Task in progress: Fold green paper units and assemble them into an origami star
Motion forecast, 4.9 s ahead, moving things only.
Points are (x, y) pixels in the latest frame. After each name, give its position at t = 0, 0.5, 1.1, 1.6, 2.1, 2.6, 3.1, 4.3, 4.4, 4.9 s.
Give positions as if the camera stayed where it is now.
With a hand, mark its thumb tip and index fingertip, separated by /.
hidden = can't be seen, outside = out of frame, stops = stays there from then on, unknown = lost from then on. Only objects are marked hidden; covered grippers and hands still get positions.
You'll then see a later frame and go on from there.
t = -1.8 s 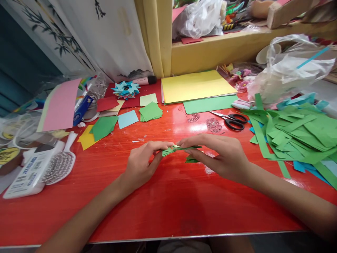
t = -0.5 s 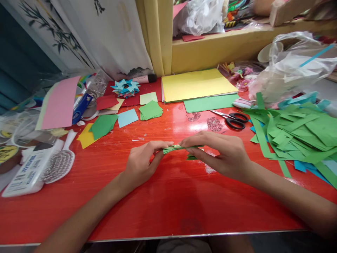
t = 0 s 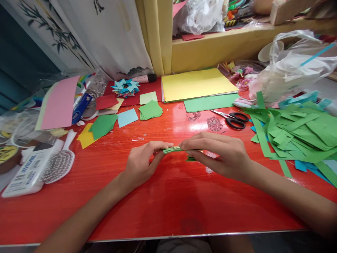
green origami star ring: (182, 150) (179, 152) (179, 153) (183, 160) (181, 169) (180, 167) (172, 143) (177, 149) stops
left hand: (165, 153)/(168, 147) (166, 153)/(169, 149) (166, 154)/(170, 150) (171, 150)/(170, 157) (175, 153)/(169, 163) (175, 153)/(169, 162) (163, 140)/(161, 140) (164, 152)/(167, 148) stops
right hand: (193, 151)/(182, 153) (193, 157)/(182, 160) (193, 153)/(180, 156) (184, 148)/(180, 146) (180, 152)/(178, 154) (178, 151)/(181, 154) (189, 134)/(180, 132) (190, 148)/(179, 147) (191, 149)/(178, 148) (193, 149)/(180, 146)

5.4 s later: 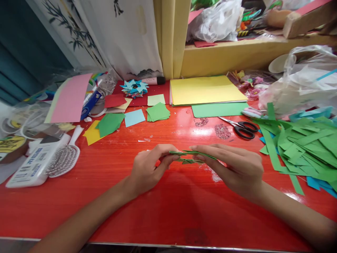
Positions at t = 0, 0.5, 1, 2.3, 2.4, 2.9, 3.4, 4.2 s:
right hand: (204, 156)/(191, 151) (204, 160)/(191, 155) (204, 161)/(189, 161) (201, 155)/(193, 155) stops

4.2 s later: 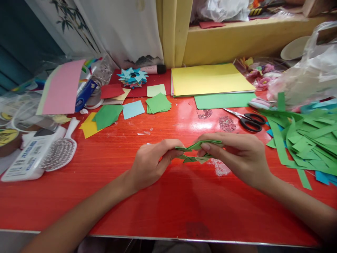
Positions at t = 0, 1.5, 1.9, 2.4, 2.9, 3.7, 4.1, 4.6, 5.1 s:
green origami star ring: (194, 151) (195, 163) (195, 163) (195, 168) (191, 173) (184, 158) (185, 169) (186, 164) (190, 163)
left hand: (177, 151)/(184, 148) (184, 152)/(185, 154) (183, 151)/(185, 153) (186, 154)/(182, 162) (184, 153)/(181, 164) (178, 139)/(177, 136) (183, 148)/(182, 150) (182, 144)/(181, 142) (182, 147)/(182, 144)
right hand: (206, 145)/(196, 149) (198, 149)/(192, 152) (198, 148)/(192, 153) (195, 151)/(192, 156) (191, 154)/(186, 147) (193, 148)/(188, 146) (189, 155)/(186, 142) (194, 143)/(190, 142) (191, 145)/(191, 150)

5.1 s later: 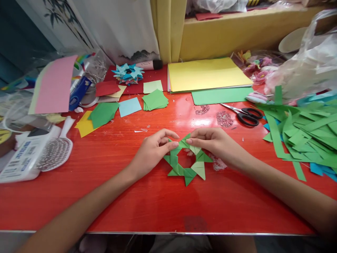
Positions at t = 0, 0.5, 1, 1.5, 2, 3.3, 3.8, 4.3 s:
green origami star ring: (187, 159) (186, 161) (180, 153) (125, 63) (130, 63) (134, 67) (135, 70) (134, 70)
left hand: (179, 143)/(179, 140) (179, 145)/(178, 140) (173, 141)/(172, 140) (116, 63)/(116, 63) (133, 76)/(129, 61) (130, 72)/(132, 62) (132, 77)/(136, 68) (131, 75)/(133, 68)
right hand: (188, 141)/(188, 146) (186, 144)/(191, 150) (191, 133)/(187, 130) (201, 119)/(195, 118) (200, 119)/(193, 120) (197, 125)/(191, 126) (195, 127)/(191, 128) (195, 128)/(191, 128)

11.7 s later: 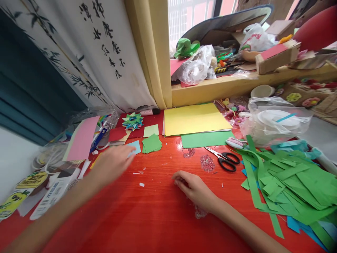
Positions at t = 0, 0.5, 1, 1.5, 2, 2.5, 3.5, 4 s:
green rectangular paper sheet: (207, 140) (207, 140) (207, 140) (207, 140) (207, 140) (207, 140) (207, 140) (199, 143)
right hand: (179, 182)/(174, 182) (176, 186)/(170, 184) (169, 198)/(159, 183) (180, 182)/(178, 164) (175, 185)/(172, 162) (174, 174)/(176, 152) (182, 153)/(182, 156) (186, 144)/(185, 151)

